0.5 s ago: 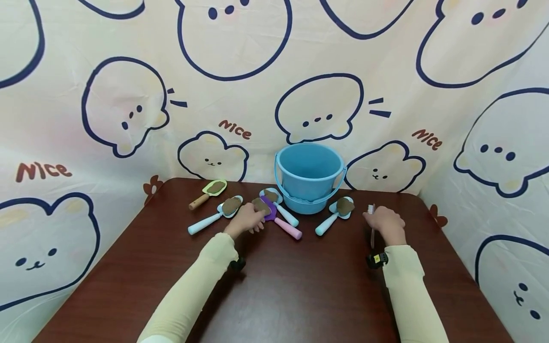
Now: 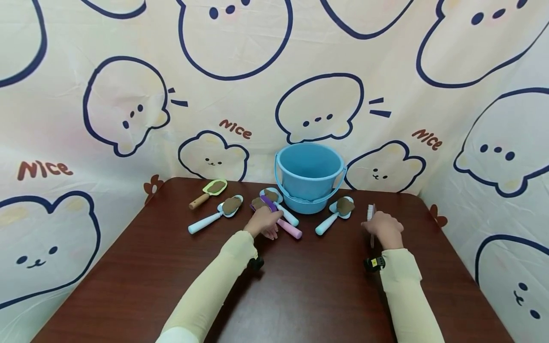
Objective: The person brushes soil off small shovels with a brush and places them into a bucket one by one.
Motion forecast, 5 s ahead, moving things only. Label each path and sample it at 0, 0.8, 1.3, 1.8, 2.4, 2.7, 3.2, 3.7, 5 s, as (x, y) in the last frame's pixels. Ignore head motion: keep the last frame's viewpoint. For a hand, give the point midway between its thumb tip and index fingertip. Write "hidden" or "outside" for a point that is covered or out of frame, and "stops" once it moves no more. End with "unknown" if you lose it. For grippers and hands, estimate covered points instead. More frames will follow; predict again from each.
purple shovel with pink handle: (276, 217) (275, 215) (270, 214) (259, 214) (250, 212) (259, 217) (275, 215) (283, 217) (284, 220)
pink brush: (371, 216) (366, 218) (367, 216) (365, 213) (362, 208) (356, 207) (329, 202) (307, 205) (293, 217)
brown soil patch: (259, 204) (261, 204) (265, 204) (261, 205) (257, 207) (268, 211) (286, 212) (295, 213) (302, 213)
left hand: (274, 222) (278, 227) (270, 228) (256, 228) (240, 221) (245, 227) (260, 226) (269, 228) (272, 225)

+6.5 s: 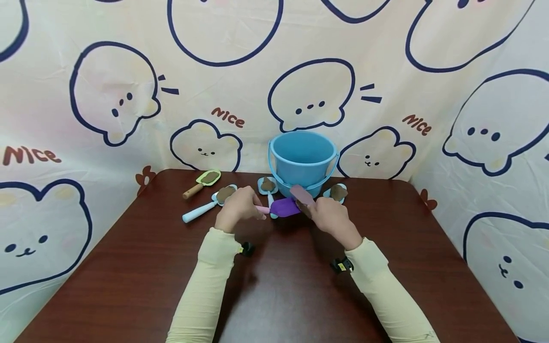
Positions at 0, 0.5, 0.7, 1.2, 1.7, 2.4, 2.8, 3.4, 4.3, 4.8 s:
pink brush: (305, 198) (305, 197) (301, 196) (287, 200) (286, 203) (293, 201) (299, 200) (299, 198) (282, 204) (286, 201)
brown soil patch: (303, 208) (293, 222) stops
right hand: (307, 213) (309, 212) (304, 212) (292, 215) (291, 218) (298, 217) (304, 216) (303, 213) (287, 221) (290, 219)

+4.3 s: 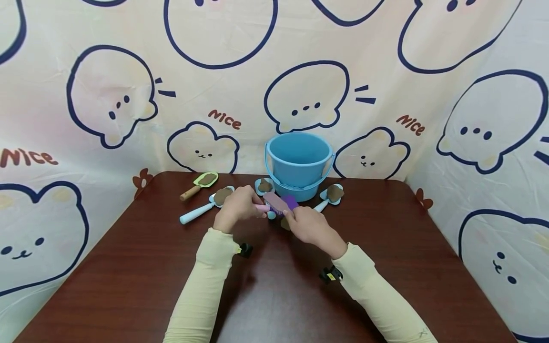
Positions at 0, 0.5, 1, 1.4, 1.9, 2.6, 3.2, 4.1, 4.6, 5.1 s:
pink brush: (279, 204) (283, 201) (283, 201) (287, 199) (291, 198) (298, 196) (298, 194) (279, 197) (284, 198) (290, 195)
right hand: (283, 221) (286, 219) (288, 217) (292, 216) (295, 216) (301, 213) (301, 211) (286, 214) (291, 215) (296, 212)

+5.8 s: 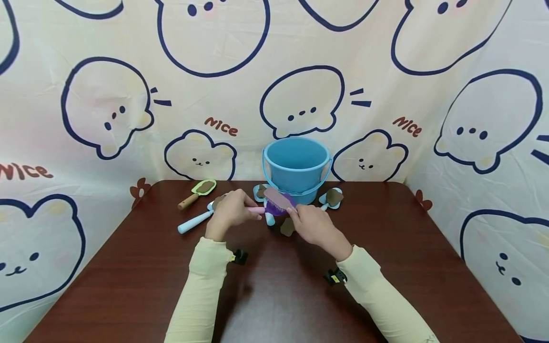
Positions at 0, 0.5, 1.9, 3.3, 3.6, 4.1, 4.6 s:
pink brush: (280, 199) (275, 205) (288, 203) (293, 198) (287, 199) (279, 205) (286, 203)

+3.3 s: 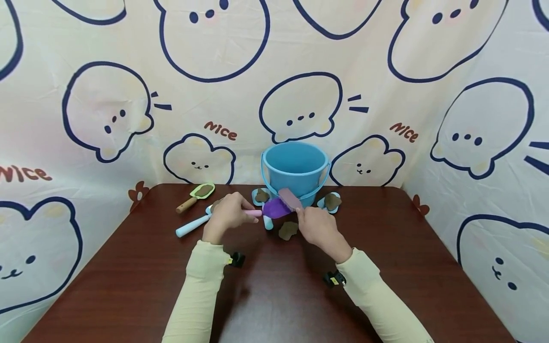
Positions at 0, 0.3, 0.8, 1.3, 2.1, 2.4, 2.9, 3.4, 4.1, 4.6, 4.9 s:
pink brush: (292, 201) (286, 203) (277, 208) (285, 206) (299, 207) (298, 207) (297, 210) (285, 221) (276, 220) (283, 216) (288, 214)
right hand: (296, 219) (290, 222) (283, 227) (290, 226) (303, 224) (303, 224) (301, 225) (291, 230) (283, 230) (289, 225) (292, 222)

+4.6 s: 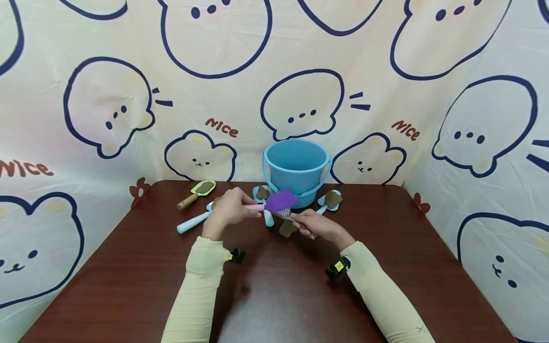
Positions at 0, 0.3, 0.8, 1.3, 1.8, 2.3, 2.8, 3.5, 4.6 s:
pink brush: (284, 213) (289, 211) (297, 207) (292, 210) (279, 217) (281, 216) (290, 211) (298, 204) (278, 215)
right hand: (290, 222) (293, 220) (300, 215) (296, 219) (285, 228) (286, 224) (293, 219) (300, 213) (284, 226)

